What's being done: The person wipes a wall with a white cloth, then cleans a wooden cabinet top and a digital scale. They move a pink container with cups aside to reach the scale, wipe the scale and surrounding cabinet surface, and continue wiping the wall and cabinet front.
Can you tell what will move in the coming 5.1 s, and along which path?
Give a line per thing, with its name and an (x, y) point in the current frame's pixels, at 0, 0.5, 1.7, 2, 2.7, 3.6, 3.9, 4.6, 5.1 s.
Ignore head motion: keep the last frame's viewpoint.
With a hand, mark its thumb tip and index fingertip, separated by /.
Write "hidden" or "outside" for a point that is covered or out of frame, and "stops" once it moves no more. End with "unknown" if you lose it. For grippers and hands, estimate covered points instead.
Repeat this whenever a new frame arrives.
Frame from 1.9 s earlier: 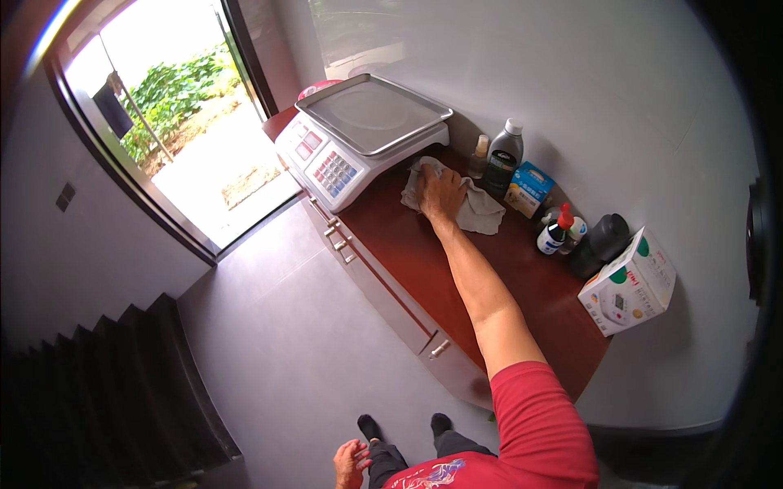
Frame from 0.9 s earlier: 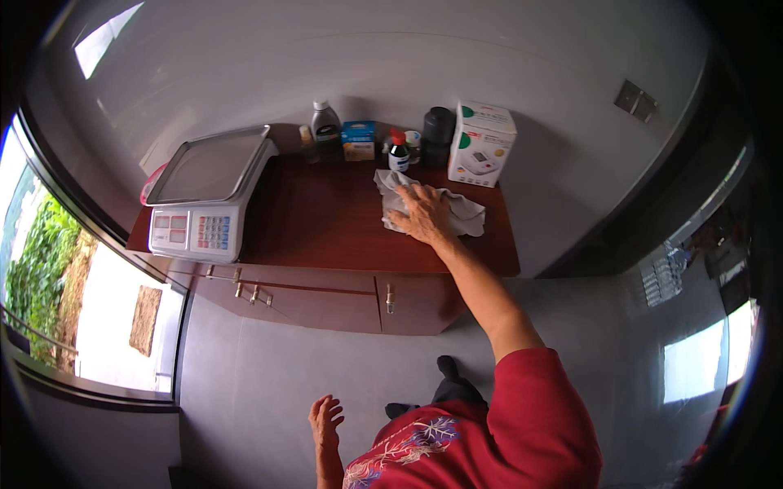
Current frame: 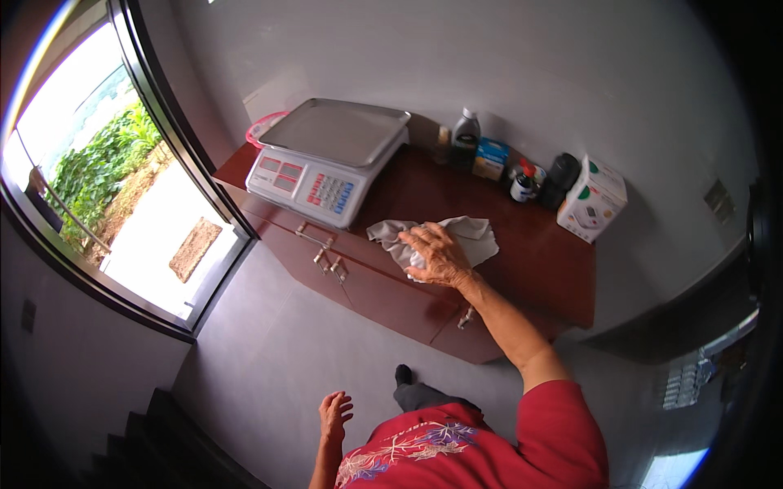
white cloth: (433, 242) (427, 230) (301, 138) (346, 118) (308, 135) (303, 152) (366, 158) (490, 255) (545, 286)
pink basket with white cups: (267, 128) (267, 128) (267, 128) (267, 128) (267, 128) (279, 135) (260, 111) (405, 133) (467, 193)
left hand: (340, 394)/(343, 393) (320, 328)/(323, 329) (277, 149)/(277, 136) (277, 151)/(278, 135) (271, 136)/(278, 133) (265, 145)/(266, 146) (240, 125)/(247, 124) (368, 143)/(381, 146) (443, 203)/(448, 198)
right hand: (409, 269)/(404, 234) (413, 251)/(415, 228) (291, 153)/(291, 136) (347, 123)/(356, 112) (300, 149)/(313, 137) (308, 153)/(307, 149) (382, 161)/(382, 144) (483, 266)/(491, 251) (537, 301)/(552, 288)

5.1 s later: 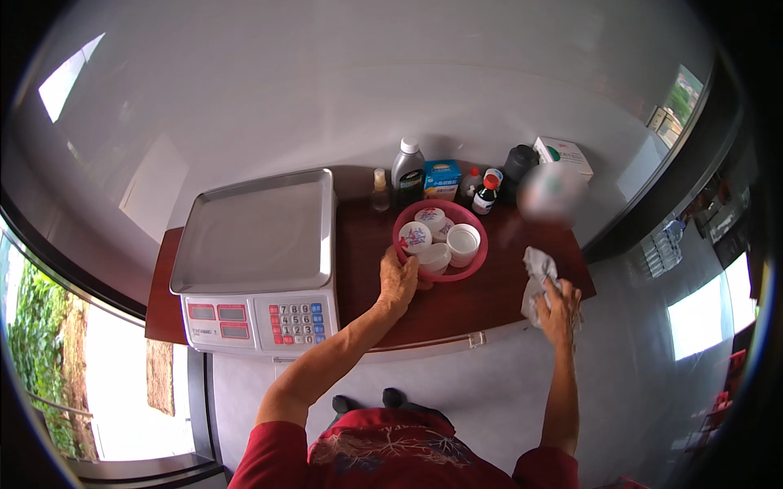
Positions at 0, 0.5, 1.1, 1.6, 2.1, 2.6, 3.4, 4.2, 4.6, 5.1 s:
white cloth: (541, 281) (447, 346) (260, 242) (186, 302) (218, 241) (173, 296) (280, 354) (225, 355) (176, 304) (205, 241)
left hand: (415, 258)/(414, 247) (336, 286)/(309, 256) (158, 310)/(150, 304) (165, 307)/(168, 301) (164, 309)/(166, 303) (143, 307)/(155, 297) (171, 303)/(158, 289) (175, 306)/(163, 290) (162, 297)/(172, 286) (178, 311)/(168, 290)
right hand: (540, 299)/(548, 280) (476, 338)/(465, 327) (256, 257)/(260, 232) (183, 321)/(180, 297) (201, 242)/(212, 228) (157, 322)/(152, 311) (272, 373)/(262, 359) (211, 358)/(230, 342) (172, 331)/(170, 314) (196, 248)/(200, 234)

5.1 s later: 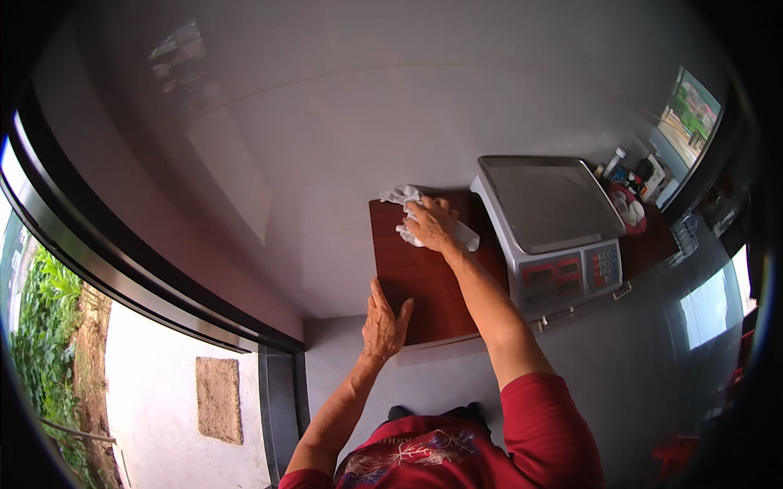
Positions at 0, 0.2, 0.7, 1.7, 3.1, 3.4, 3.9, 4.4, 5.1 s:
white cloth: (422, 216) (420, 214) (386, 286) (487, 149) (603, 68) outside outside (613, 72) outside
left hand: (412, 302)/(373, 279) (413, 303)/(373, 281) (386, 303)/(363, 283) (404, 265)/(384, 245) (410, 263)/(383, 244) (410, 264)/(383, 246) (410, 265)/(383, 244) (402, 268)/(378, 246) (425, 271)/(389, 245)
right hand: (406, 224)/(410, 209) (398, 223)/(399, 209) (385, 317)/(376, 296) (508, 193)/(514, 149) (591, 62)/(605, 58) (484, 24)/outside (462, 28)/(457, 1) (604, 70)/(621, 66) (473, 30)/outside

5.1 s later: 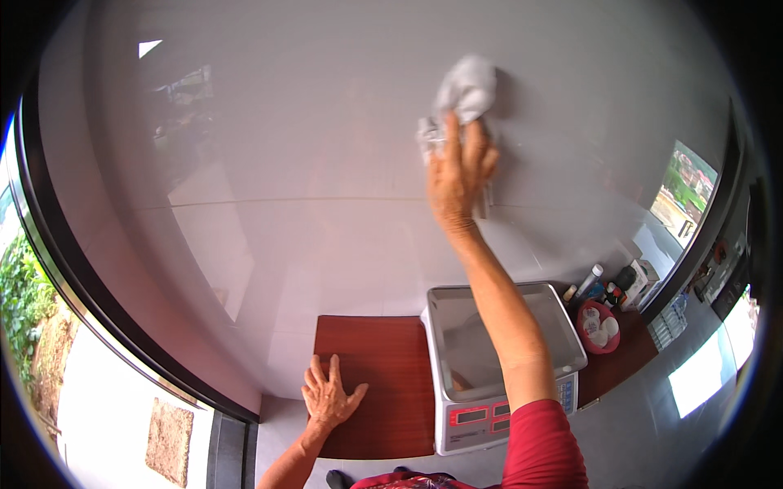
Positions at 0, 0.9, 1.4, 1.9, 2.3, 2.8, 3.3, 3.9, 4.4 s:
white cloth: (459, 110) (353, 77) (270, 271) (251, 120) (236, 109) (256, 291) (175, 131) (234, 283) (170, 205)
left hand: (365, 388)/(334, 358) (373, 389)/(353, 363) (377, 388)/(359, 365) (371, 386)/(354, 362) (377, 386)/(359, 362) (383, 388)/(367, 367) (383, 385)/(370, 367) (387, 389)/(374, 370) (387, 382)/(375, 367)
right hand: (437, 152)/(450, 117) (352, 119)/(339, 89) (272, 290)/(259, 279) (272, 139)/(259, 129) (238, 143)/(226, 129) (254, 306)/(247, 298) (191, 151)/(183, 143) (230, 300)/(222, 293) (178, 212)/(170, 204)

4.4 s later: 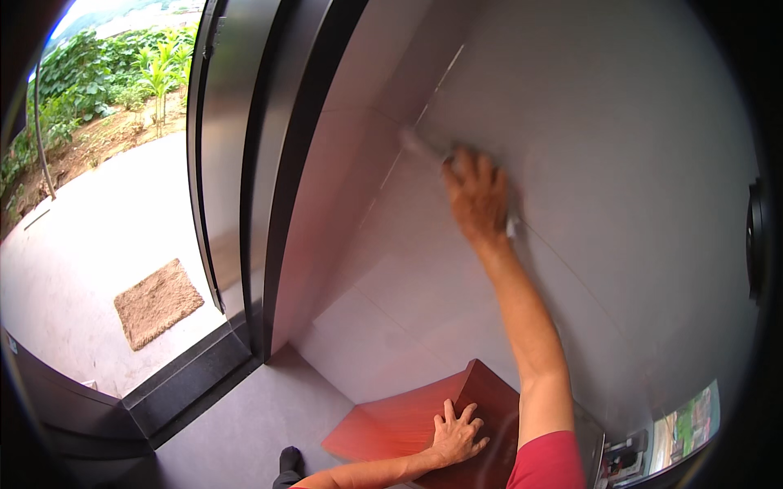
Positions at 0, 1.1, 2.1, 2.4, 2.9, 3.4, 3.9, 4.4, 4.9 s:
white cloth: (450, 165) (408, 297) (646, 360) (593, 339) (487, 343) (496, 370) (440, 336) (390, 300) (419, 325)
left hand: (485, 441)/(479, 422) (471, 442)/(472, 414) (463, 429)/(464, 417) (463, 430)/(464, 417) (465, 433)/(465, 420) (471, 433)/(470, 419) (449, 431)/(451, 417) (383, 325)/(380, 316) (402, 342)/(402, 345)
right hand: (456, 181)/(450, 165) (386, 312)/(385, 304) (620, 366)/(644, 357) (568, 366)/(588, 347) (481, 355)/(482, 346) (484, 383)/(492, 373) (434, 351)/(434, 339) (404, 337)/(397, 315) (472, 291)/(453, 280)

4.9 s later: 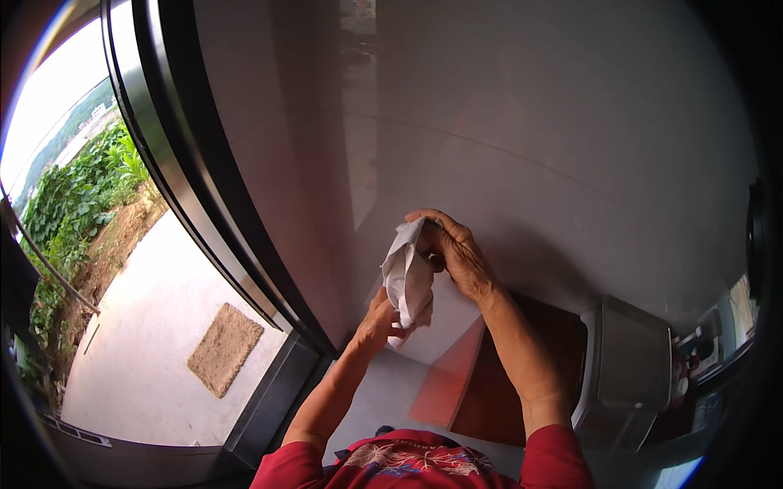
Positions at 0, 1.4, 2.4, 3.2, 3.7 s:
white cloth: (407, 275) (302, 138) (248, 108) (303, 264) (315, 245)
left hand: (406, 296)/(413, 298) (314, 150)/(300, 125) (249, 141)/(256, 120) (315, 270)/(316, 261) (318, 255)/(316, 244)
right hand: (430, 225)/(410, 222) (525, 127)/(526, 92) (524, 125)/(525, 93) (531, 115)/(534, 85) (535, 117)/(535, 89)

